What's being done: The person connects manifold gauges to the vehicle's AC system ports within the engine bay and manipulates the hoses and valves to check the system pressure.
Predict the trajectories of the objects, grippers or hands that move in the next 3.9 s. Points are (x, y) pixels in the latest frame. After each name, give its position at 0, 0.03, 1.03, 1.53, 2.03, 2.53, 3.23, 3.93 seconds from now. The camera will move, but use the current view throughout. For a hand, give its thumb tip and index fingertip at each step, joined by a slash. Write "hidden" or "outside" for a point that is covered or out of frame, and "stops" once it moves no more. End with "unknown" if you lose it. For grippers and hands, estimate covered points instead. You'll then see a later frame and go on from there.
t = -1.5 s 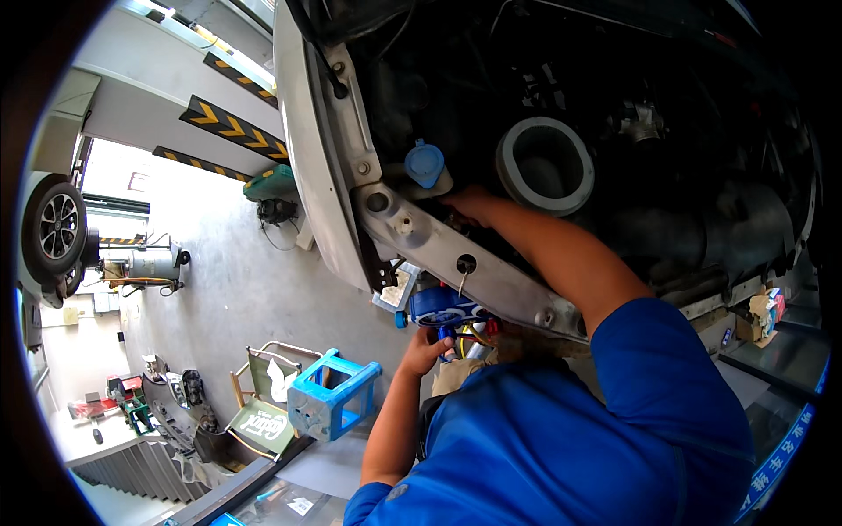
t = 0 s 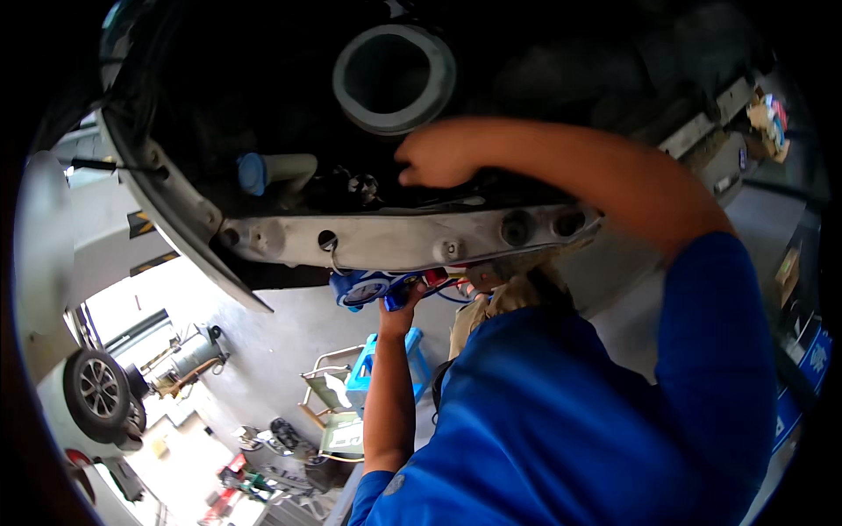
blue AC manifold gauge set: (379, 288) (380, 290) (354, 286) (365, 250) (371, 262) (376, 268) stops
red hose quick coupler: hidden hidden (431, 290) (485, 264) (454, 277) stops
left hand: (426, 288)/(417, 278) (425, 289)/(415, 278) (381, 303)/(380, 286) (371, 280)/(381, 275) (372, 293)/(394, 281) (378, 298)/(392, 294) (384, 306)/(392, 304) (391, 313)/(390, 295)
right hand: (411, 183)/(418, 172) (428, 186)/(430, 174) (423, 263)/(408, 258) (474, 290)/(466, 278) (444, 309)/(447, 284) (435, 305)/(435, 281) (431, 301)/(431, 285) (445, 312)/(443, 268)

